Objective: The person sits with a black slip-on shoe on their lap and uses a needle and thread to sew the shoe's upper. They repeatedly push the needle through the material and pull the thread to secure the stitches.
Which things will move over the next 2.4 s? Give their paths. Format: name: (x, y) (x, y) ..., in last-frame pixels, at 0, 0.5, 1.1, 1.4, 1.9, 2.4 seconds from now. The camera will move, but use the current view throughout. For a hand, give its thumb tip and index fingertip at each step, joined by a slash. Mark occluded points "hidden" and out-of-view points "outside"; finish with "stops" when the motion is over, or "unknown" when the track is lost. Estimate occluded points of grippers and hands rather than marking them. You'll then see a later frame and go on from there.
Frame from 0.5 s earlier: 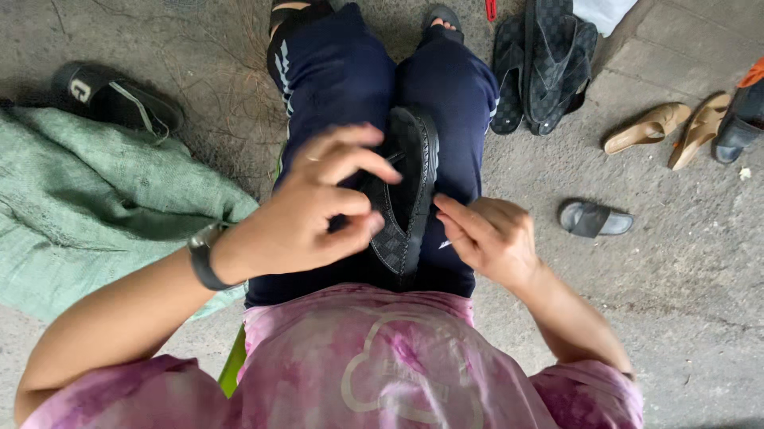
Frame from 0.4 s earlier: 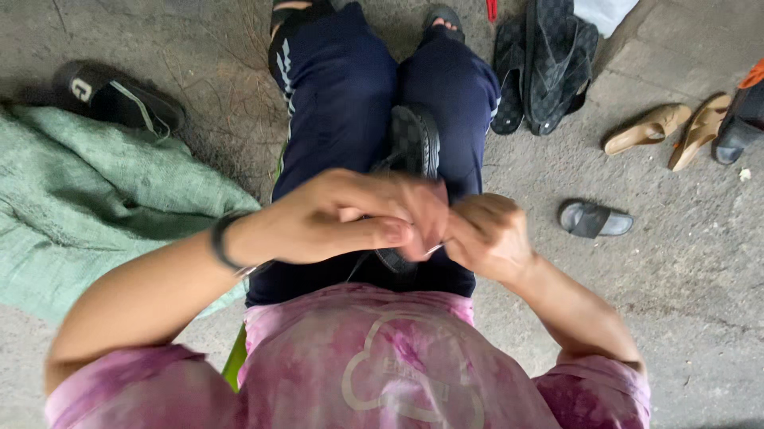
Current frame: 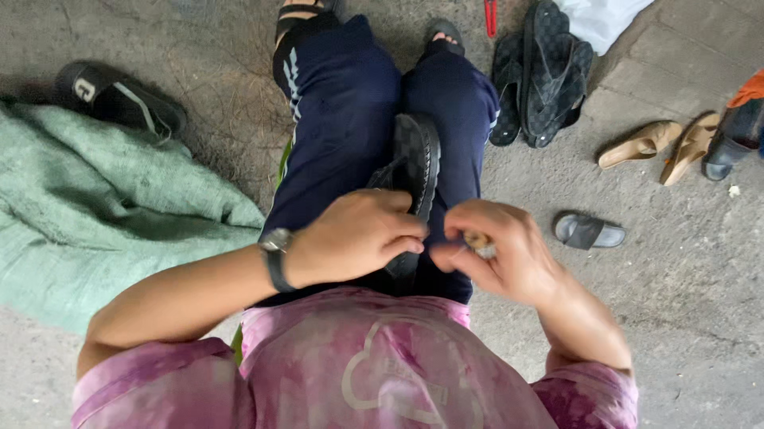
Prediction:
wooden-handled sewing awl: (477, 242) (458, 232) (436, 222) (426, 217) (466, 245) (504, 232)
left hand: (417, 237)/(417, 231) (411, 236)/(420, 197) (406, 222)/(418, 231) (404, 221)/(402, 207) (413, 226)/(441, 184) (397, 258)/(409, 201)
right hand: (442, 243)/(444, 217) (468, 228)/(431, 206) (429, 226)/(430, 213) (429, 228)/(433, 207) (439, 234)/(436, 230) (474, 243)/(488, 225)

